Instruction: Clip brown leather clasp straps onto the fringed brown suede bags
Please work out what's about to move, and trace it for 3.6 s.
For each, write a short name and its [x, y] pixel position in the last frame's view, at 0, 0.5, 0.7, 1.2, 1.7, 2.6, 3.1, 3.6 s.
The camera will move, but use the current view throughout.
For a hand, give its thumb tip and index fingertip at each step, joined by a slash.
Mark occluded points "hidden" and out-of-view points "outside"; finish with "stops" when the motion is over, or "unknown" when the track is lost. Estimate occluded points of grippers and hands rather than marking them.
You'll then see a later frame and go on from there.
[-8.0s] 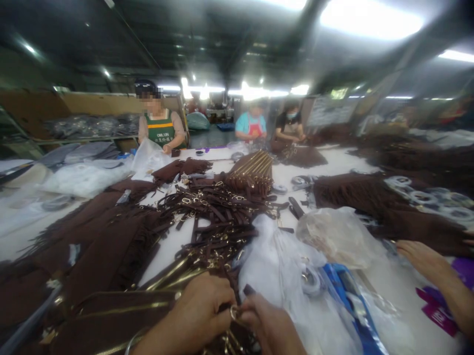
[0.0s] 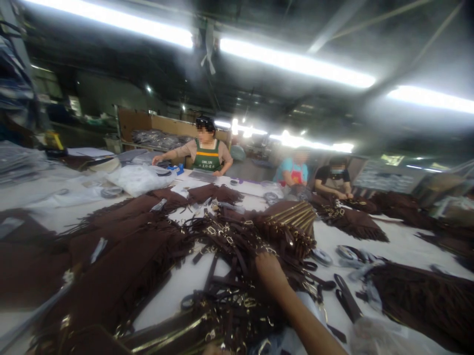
brown leather strap with gold clasp: [259, 256] [258, 266] [262, 303] outside outside outside outside outside
right hand: [260, 266]/[257, 266] [272, 277]/[263, 273] [271, 305]/[267, 312] outside outside outside outside outside

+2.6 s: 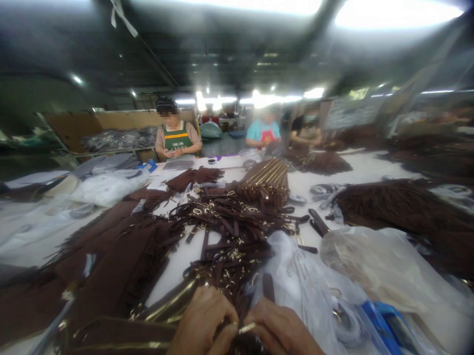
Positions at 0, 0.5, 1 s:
brown leather strap with gold clasp: [258, 311] [258, 310] [252, 321]
left hand: [235, 326]/[234, 328] [238, 326]/[237, 327] [239, 329]/[241, 320]
right hand: [256, 329]/[248, 336] [244, 333]/[239, 333] [252, 314]/[244, 321]

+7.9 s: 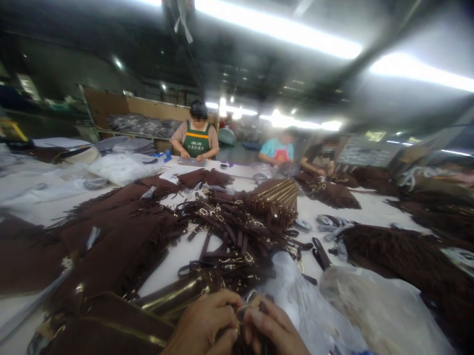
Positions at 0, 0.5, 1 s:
brown leather strap with gold clasp: [247, 308] [248, 321] [251, 322]
right hand: [252, 312]/[248, 330] [247, 323]/[252, 337] [248, 323]/[250, 340]

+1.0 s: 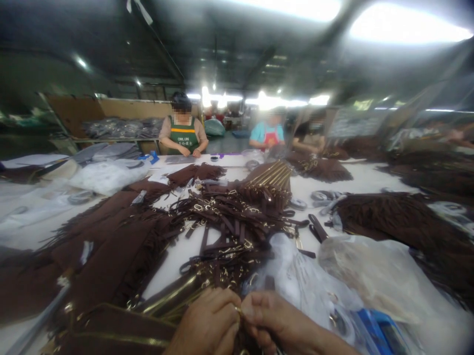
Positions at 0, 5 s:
right hand: [244, 310]/[249, 324] [243, 233]/[245, 240]

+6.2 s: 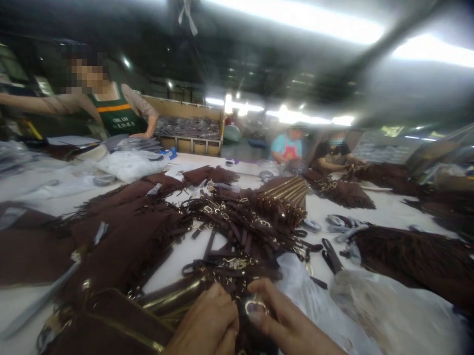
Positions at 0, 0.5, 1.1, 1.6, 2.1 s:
brown leather strap with gold clasp: [256, 309] [253, 322] [256, 323] [259, 328] [251, 334]
left hand: [225, 331]/[234, 335] [225, 330]/[234, 337] [231, 328]/[236, 336] [237, 323]/[239, 334] [236, 325]/[236, 336]
right hand: [255, 309]/[251, 299] [250, 338]/[242, 317] [241, 342]/[241, 326] [257, 341]/[255, 332] [253, 340]/[248, 341]

